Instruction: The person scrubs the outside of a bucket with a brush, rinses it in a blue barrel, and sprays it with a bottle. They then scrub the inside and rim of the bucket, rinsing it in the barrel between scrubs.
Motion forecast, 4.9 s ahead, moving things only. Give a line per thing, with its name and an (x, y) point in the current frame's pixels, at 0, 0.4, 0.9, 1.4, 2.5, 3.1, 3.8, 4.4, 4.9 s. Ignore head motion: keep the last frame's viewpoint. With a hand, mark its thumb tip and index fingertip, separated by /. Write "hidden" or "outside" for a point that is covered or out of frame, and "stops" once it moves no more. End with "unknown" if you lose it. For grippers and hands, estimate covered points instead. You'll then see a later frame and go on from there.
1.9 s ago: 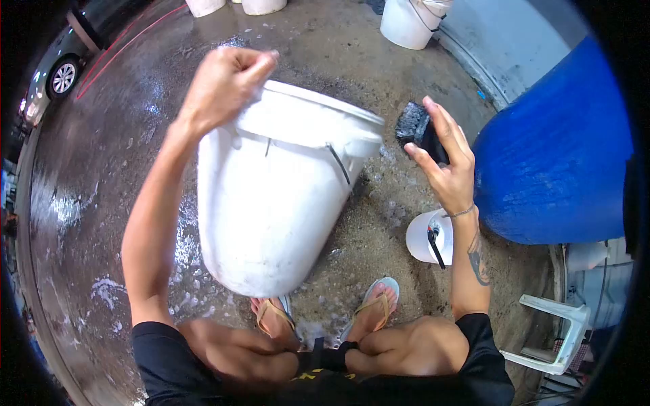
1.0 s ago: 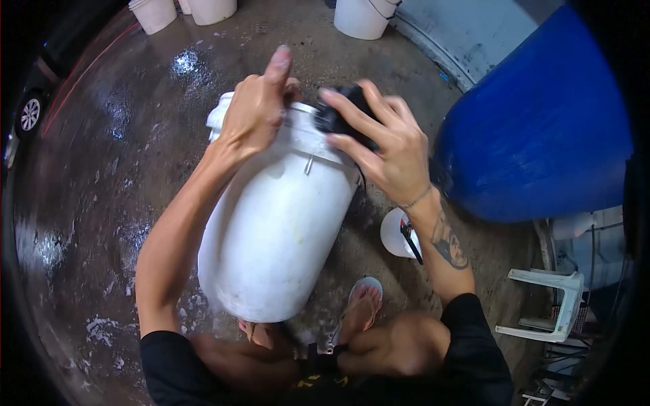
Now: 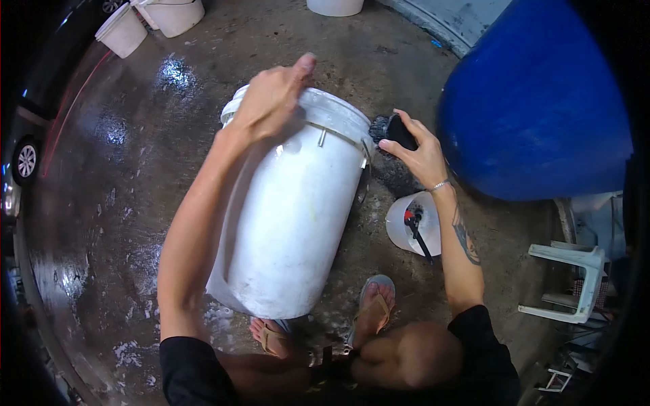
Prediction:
large white bucket with wire handle: (292, 205) (300, 200) (303, 203) (279, 203) (249, 216) (252, 213) (235, 215) (231, 225) (252, 235)
black scrub brush: (392, 132) (378, 113) (363, 100) (345, 109) (312, 117) (322, 110) (309, 126) (443, 208) (412, 219)
left hand: (295, 54)/(287, 94) (303, 55)/(301, 92) (302, 61)/(295, 89) (254, 70)/(248, 90) (186, 109)/(195, 113) (187, 108)/(193, 111) (155, 120)/(168, 124) (219, 140)/(194, 104) (265, 179)/(250, 113)
right hand: (381, 143)/(397, 111) (366, 128)/(379, 86) (352, 121)/(362, 78) (340, 134)/(346, 89) (305, 131)/(308, 95) (309, 131)/(313, 87) (303, 143)/(306, 103) (441, 217)/(446, 186) (423, 236)/(421, 228)

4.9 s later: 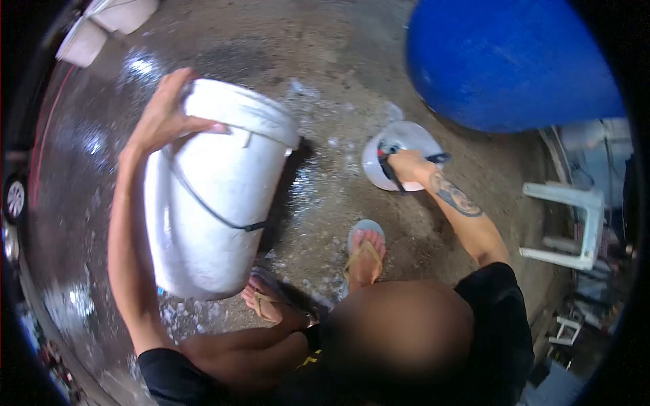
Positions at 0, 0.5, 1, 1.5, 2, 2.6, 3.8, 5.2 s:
large white bucket with wire handle: (213, 189) (209, 192) (208, 195) (197, 188) (196, 186) (201, 183) (192, 187) (188, 179)
black scrub brush: (389, 157) (399, 165) (200, 95) (222, 108) (261, 125) (279, 103) (204, 105) (268, 110)
left hand: (216, 129)/(196, 73) (217, 128)/(191, 77) (219, 126)/(201, 75) (205, 129)/(191, 81) (197, 128)/(182, 81) (199, 129)/(180, 83) (178, 125)/(168, 81) (165, 125)/(158, 83)
right hand: (402, 174)/(400, 165) (413, 175)/(413, 163) (209, 125)/(208, 60) (233, 133)/(226, 72) (259, 146)/(257, 90) (272, 121)/(279, 73) (211, 131)/(210, 72) (260, 115)/(272, 83)

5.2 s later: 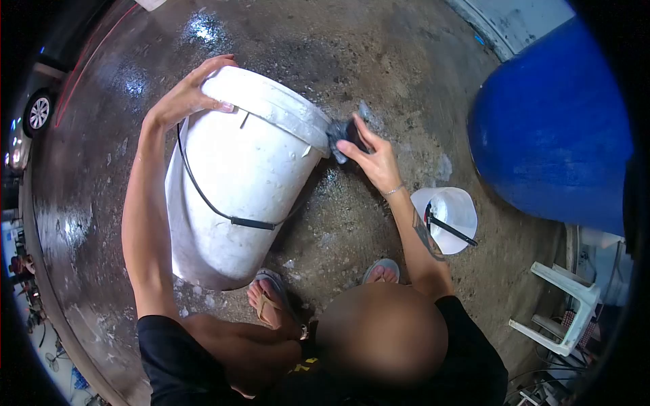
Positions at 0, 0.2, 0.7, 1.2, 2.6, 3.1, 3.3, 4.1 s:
large white bucket with wire handle: (240, 177) (239, 178) (238, 176) (234, 176) (235, 188) (246, 196) (248, 195) (250, 200)
black scrub brush: (344, 137) (327, 117) (342, 152) (338, 137) (433, 214) (437, 219) (464, 219) (354, 143)
left hand: (231, 114)/(233, 62) (233, 117)/(234, 66) (224, 112)/(226, 59) (218, 107)/(223, 57) (264, 138)/(277, 78) (269, 168)/(285, 106) (270, 160)/(282, 100) (293, 149)/(287, 91)
right hand: (337, 142)/(354, 109) (313, 136)/(334, 89) (333, 166)/(346, 121) (331, 146)/(345, 110) (439, 224)/(438, 215) (446, 232)/(448, 219) (459, 235)/(469, 203) (342, 159)/(368, 109)

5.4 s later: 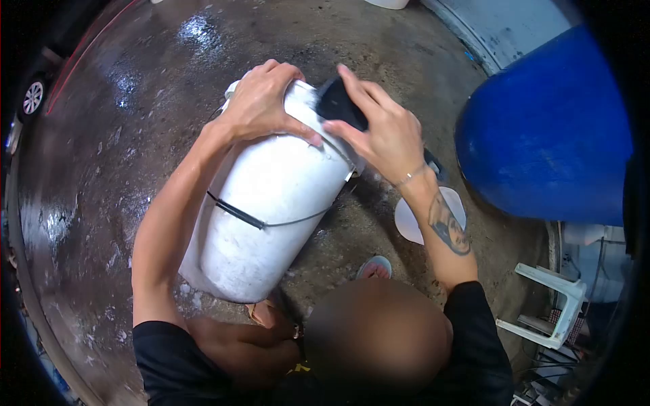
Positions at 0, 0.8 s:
black scrub brush: (338, 105) (327, 83)
left hand: (312, 138)/(295, 78) (325, 138)/(295, 39)
right hand: (330, 125)/(348, 68) (322, 107)/(343, 52)

